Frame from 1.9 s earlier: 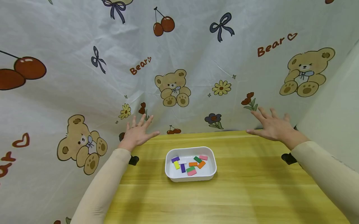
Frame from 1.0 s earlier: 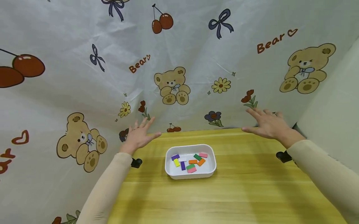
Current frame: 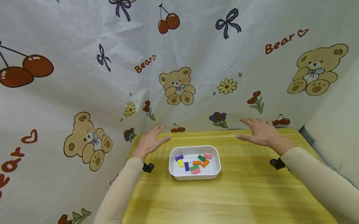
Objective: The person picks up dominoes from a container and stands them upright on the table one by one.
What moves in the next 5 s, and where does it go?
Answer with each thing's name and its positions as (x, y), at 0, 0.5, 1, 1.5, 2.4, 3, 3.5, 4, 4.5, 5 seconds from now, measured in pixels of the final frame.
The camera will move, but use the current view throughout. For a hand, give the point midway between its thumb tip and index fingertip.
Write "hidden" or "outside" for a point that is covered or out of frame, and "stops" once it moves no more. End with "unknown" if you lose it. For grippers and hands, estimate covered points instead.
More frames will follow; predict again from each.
left hand: (170, 131) (171, 133) (172, 137) (173, 141) (175, 147) (174, 150) stops
right hand: (242, 128) (238, 130) (232, 132) (226, 136) (216, 143) (209, 151) (206, 154) (202, 159) (202, 161) (203, 163)

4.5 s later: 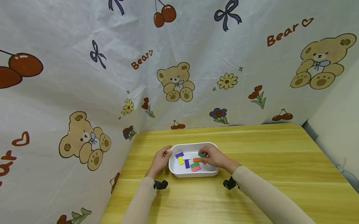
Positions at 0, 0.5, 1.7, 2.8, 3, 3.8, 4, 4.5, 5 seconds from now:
orange domino: (204, 163) hidden (205, 163) (204, 159) (203, 157) (203, 152) (203, 151) (209, 147) (215, 144)
right hand: (202, 159) (204, 161) (207, 165) (204, 160) (203, 159) (204, 155) (205, 153) (209, 149) (217, 146)

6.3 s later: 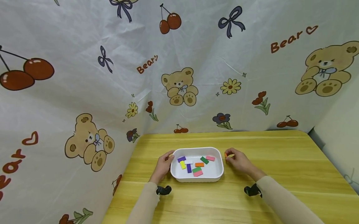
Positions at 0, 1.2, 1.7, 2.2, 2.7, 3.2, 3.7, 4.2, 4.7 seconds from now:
right hand: (229, 157) (229, 159) (229, 159) (229, 158) (230, 154) (227, 152) (217, 152) (208, 154) (205, 155)

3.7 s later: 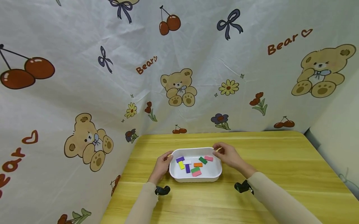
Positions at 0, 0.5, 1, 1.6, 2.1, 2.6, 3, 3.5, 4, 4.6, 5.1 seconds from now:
right hand: (216, 152) (206, 154) (204, 155) (202, 155) (202, 157) (202, 158) (203, 160) (203, 160) (203, 163) (201, 162) (199, 161)

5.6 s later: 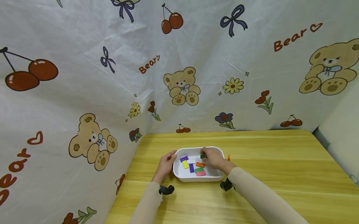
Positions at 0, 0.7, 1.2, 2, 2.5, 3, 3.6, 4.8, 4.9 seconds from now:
dark green domino: (203, 156) (206, 156) (207, 155) (210, 155) (211, 154) (215, 154) (220, 152) (230, 148) (231, 148)
right hand: (204, 158) (206, 157) (208, 157) (211, 158) (212, 157) (216, 156) (222, 154) (233, 150) (233, 150)

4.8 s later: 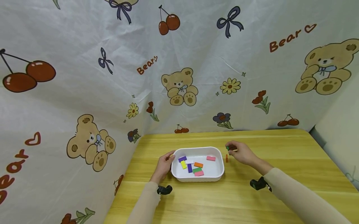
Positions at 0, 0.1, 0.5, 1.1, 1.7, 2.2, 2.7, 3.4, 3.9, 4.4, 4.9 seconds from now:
dark green domino: (228, 148) (228, 148) (230, 150) (231, 154) (231, 156) (231, 157) (231, 157) (231, 157) (230, 161) (230, 161) hidden
right hand: (230, 149) (231, 150) (232, 151) (232, 153) (233, 156) (233, 158) (233, 159) (233, 157) (231, 152) (226, 151) (220, 151)

